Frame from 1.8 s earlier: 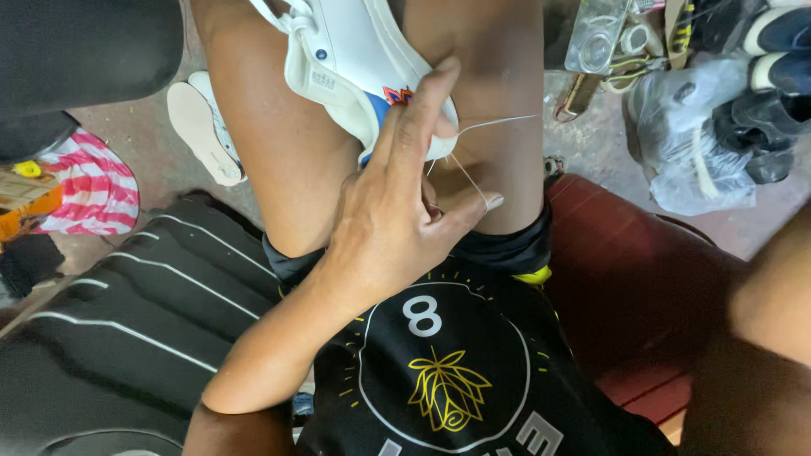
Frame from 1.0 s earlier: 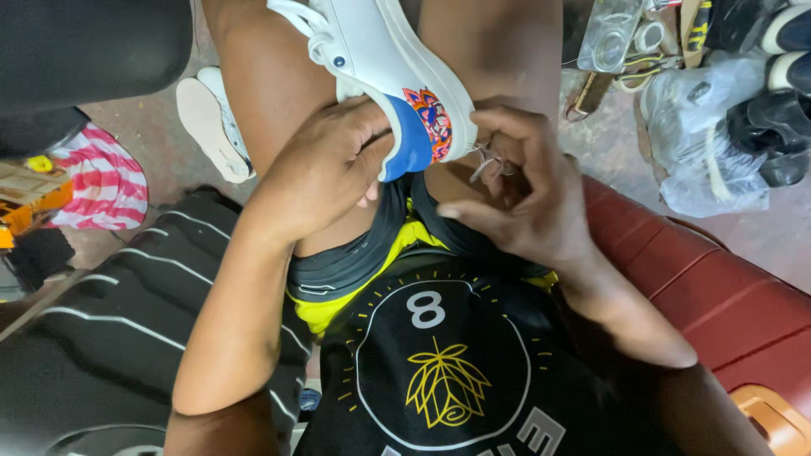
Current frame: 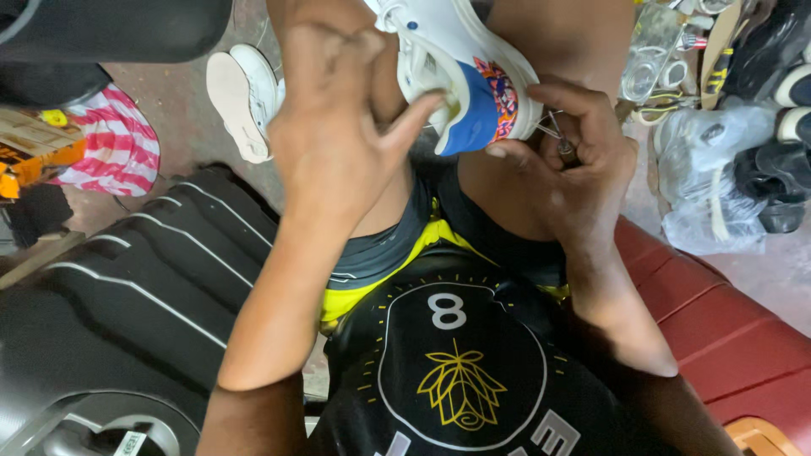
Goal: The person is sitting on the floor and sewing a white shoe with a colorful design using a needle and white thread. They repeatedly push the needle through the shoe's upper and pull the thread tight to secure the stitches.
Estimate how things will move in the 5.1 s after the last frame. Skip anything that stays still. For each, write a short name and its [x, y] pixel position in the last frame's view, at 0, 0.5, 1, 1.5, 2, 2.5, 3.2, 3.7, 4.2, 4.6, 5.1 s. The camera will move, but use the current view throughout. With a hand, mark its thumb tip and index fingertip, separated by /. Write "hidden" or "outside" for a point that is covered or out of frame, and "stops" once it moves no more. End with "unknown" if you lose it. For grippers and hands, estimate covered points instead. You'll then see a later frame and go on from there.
white sneaker with blue heel and colorful design: [463, 66] [484, 72] [478, 54] [464, 61] [457, 52] [444, 55] [424, 44] [440, 57] [436, 50] [430, 57] [440, 54]
sewing awl needle with brass handle: [563, 142] [595, 148] [573, 144] [571, 150] [587, 160] [637, 132] [534, 101] [557, 141] [578, 176] [579, 184] [550, 166]
white thread: [549, 124] [405, 135] [405, 135] [604, 101] [415, 101] [561, 129] [306, 155] [565, 96] stops
left hand: [413, 88]/[363, 59] [396, 61]/[393, 35] [467, 108]/[470, 86] [449, 104]/[430, 124] [444, 93]/[428, 122] [444, 109]/[426, 111] [441, 116]/[397, 136] [464, 136]/[454, 110] [441, 123]/[446, 90] [425, 122]/[436, 86] [454, 125]/[455, 95]
right hand: [490, 146]/[535, 97] [530, 150]/[580, 102] [507, 142]/[560, 91] [496, 151]/[548, 95] [521, 205]/[566, 100] [598, 125]/[592, 141] [493, 58]/[513, 98] [672, 105]/[628, 109] [552, 161]/[544, 133] [553, 169]/[541, 141] [550, 162]/[527, 124]

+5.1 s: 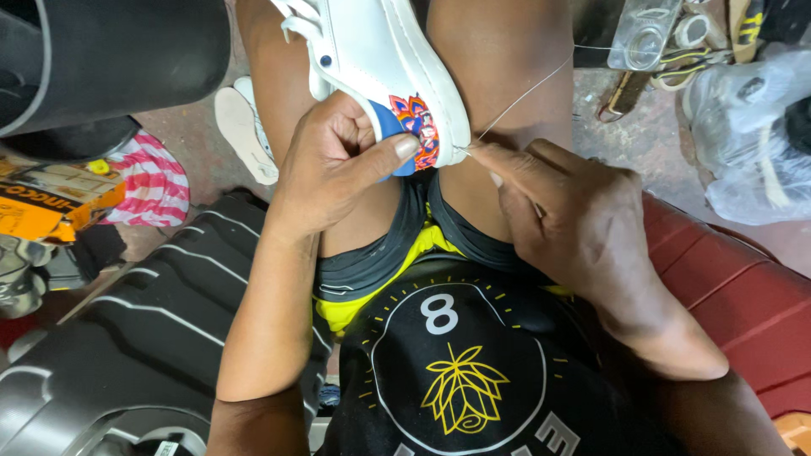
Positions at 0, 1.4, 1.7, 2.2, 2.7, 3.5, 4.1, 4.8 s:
white sneaker with blue heel and colorful design: [387, 76] [434, 91] [452, 82] [433, 87] [409, 88] [401, 89] [389, 93] [372, 81]
sewing awl needle with brass handle: [507, 177] [548, 156] [569, 150] [550, 158] [488, 154] [471, 146] [534, 132] [493, 164]
white thread: [522, 96] [334, 179] [294, 187] [277, 195] [549, 96] [532, 85] [509, 123] [465, 137]
left hand: [409, 143]/[410, 112] [262, 176]/[269, 185] [413, 194]/[383, 143] [376, 163]/[395, 165] [413, 143]/[434, 141] [411, 153]/[404, 158] [374, 148]/[379, 136] [429, 152]/[428, 132]
right hand: [509, 172]/[477, 137] [516, 145]/[525, 141] [536, 142]/[542, 151] [512, 142]/[520, 140] [485, 161]/[499, 156] [464, 153]/[490, 150] [542, 141]/[592, 151] [461, 184]/[479, 139]

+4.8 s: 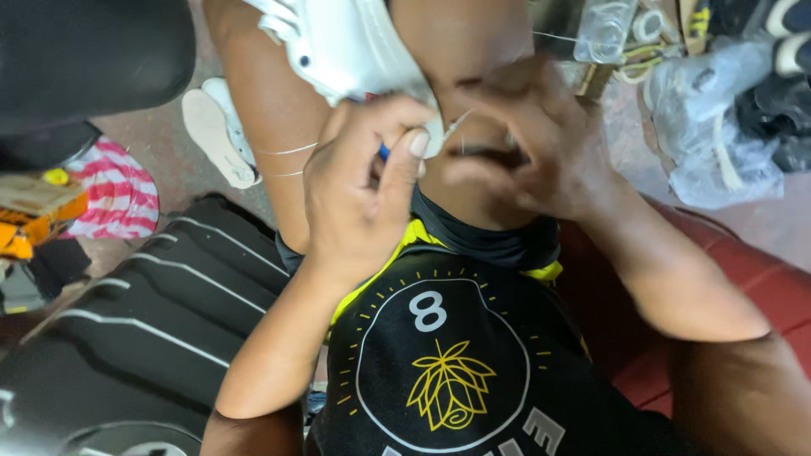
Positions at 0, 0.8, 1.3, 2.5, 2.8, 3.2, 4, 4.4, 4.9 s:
white sneaker with blue heel and colorful design: [365, 61] [360, 68] [356, 68] [388, 76] [389, 69] [388, 74] [383, 67] [365, 61] [377, 77]
sewing awl needle with brass handle: [488, 149] hidden hidden [482, 137] [493, 134] [535, 142] [474, 107] [440, 87] [463, 121]
white thread: [459, 122] [492, 118] [469, 122] [325, 159] [456, 117] [495, 101] [502, 50] [263, 158] [381, 127]
left hand: [424, 136]/[423, 114] [473, 198]/[425, 71] [470, 182]/[408, 43] [278, 167]/[276, 148] [394, 133]/[401, 108] [390, 138]/[375, 137] [394, 137]/[397, 117] [396, 137]/[402, 116] [367, 150]/[390, 124]
right hand: [456, 171]/[473, 123] [598, 69]/[606, 50] [566, 132]/[550, 108] [425, 163]/[454, 102] [436, 166]/[462, 88] [488, 186]/[506, 76] [475, 108]/[470, 124] [397, 67]/[433, 90] [513, 76]/[495, 91]

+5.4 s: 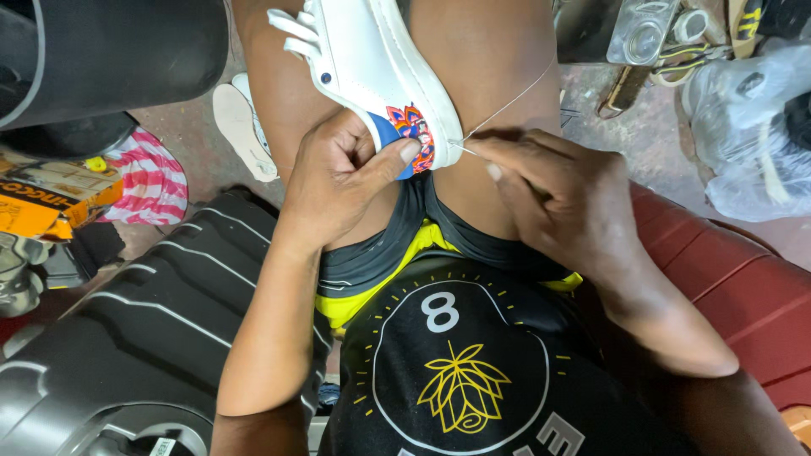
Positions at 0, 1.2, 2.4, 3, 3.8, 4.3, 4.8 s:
white sneaker with blue heel and colorful design: [383, 79] [381, 78] [416, 93] [413, 87] [424, 89] [417, 87] [415, 99]
sewing awl needle with brass handle: [488, 158] hidden [541, 151] [539, 134] [552, 140] [547, 145] [552, 150]
white thread: [509, 104] [509, 104] [509, 104] [345, 184] [351, 139] [351, 180] [350, 170]
left hand: [413, 148]/[410, 135] [422, 146]/[406, 144] [297, 32]/[264, 29] [317, 190]/[313, 198] [382, 182]/[354, 152] [242, 184]/[279, 213] [289, 183]/[262, 171]
right hand: [499, 161]/[477, 136] [456, 142]/[464, 133] [505, 144]/[510, 140] [505, 135]/[514, 134] [510, 138]/[520, 130] [506, 138]/[515, 135] [506, 140]/[515, 135]

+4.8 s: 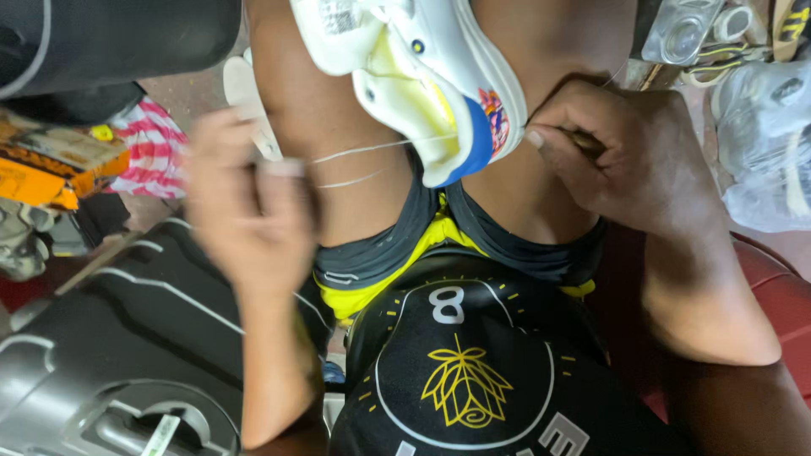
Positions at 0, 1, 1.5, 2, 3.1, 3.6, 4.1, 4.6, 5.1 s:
white sneaker with blue heel and colorful design: [437, 76] [423, 65] [419, 65] [418, 66] [421, 76] [412, 71] [399, 69] [413, 52] [411, 58]
sewing awl needle with brass handle: [580, 141] [559, 137] [554, 138] [507, 125] [510, 130] [559, 112] [529, 139] [555, 137] [585, 128]
white thread: [367, 149] [367, 130] [395, 140] [584, 59] [533, 89] [528, 99] [510, 120] [498, 144] [507, 120]
left hand: [299, 160]/[272, 145] [401, 135]/[388, 112] [366, 118]/[381, 127] [414, 118]/[430, 121] [418, 132]/[405, 139] [394, 123]/[388, 100] [497, 156]/[501, 135] [460, 146]/[479, 65] [504, 188]/[482, 45]
right hand: [531, 127]/[542, 122] [510, 127]/[519, 120] [510, 131]/[518, 124] [505, 134]/[521, 128] [489, 138]/[546, 135] [567, 109]/[626, 131] [532, 146]/[579, 145] [525, 157]/[545, 144] [568, 85]/[560, 83]

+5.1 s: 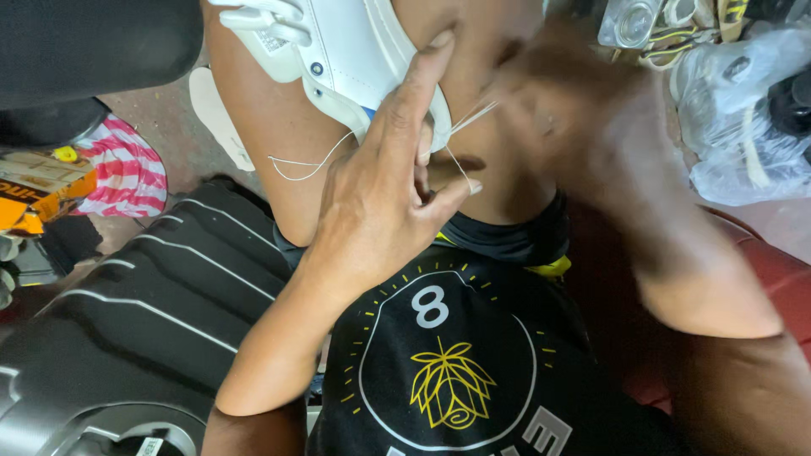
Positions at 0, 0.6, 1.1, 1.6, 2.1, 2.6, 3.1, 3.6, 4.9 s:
white sneaker with blue heel and colorful design: [365, 70] [371, 71] [379, 79] [363, 81] [377, 74] [385, 81] [385, 80] [383, 85] [355, 109]
sewing awl needle with brass handle: [542, 127] [543, 131] [544, 135] [459, 144] [481, 135] [539, 151] [547, 150] [513, 92] [748, 60]
white thread: [466, 124] [476, 122] [488, 134] [323, 159] [467, 134] [491, 114] [489, 145] [476, 83] [505, 136]
left hand: [468, 190]/[427, 54] [478, 181]/[430, 28] [337, 188]/[318, 122] [285, 182]/[244, 235] [342, 149]/[348, 124] [395, 148]/[399, 140] [384, 141]/[357, 151] [401, 145]/[395, 152] [396, 174]/[373, 176]
right hand: [522, 87]/[515, 85] [614, 108]/[596, 69] [530, 157]/[522, 85] [398, 174]/[429, 104] [417, 162]/[446, 87] [481, 193]/[516, 71] [505, 164]/[513, 158] [485, 103]/[489, 143] [756, 77]/[713, 97]

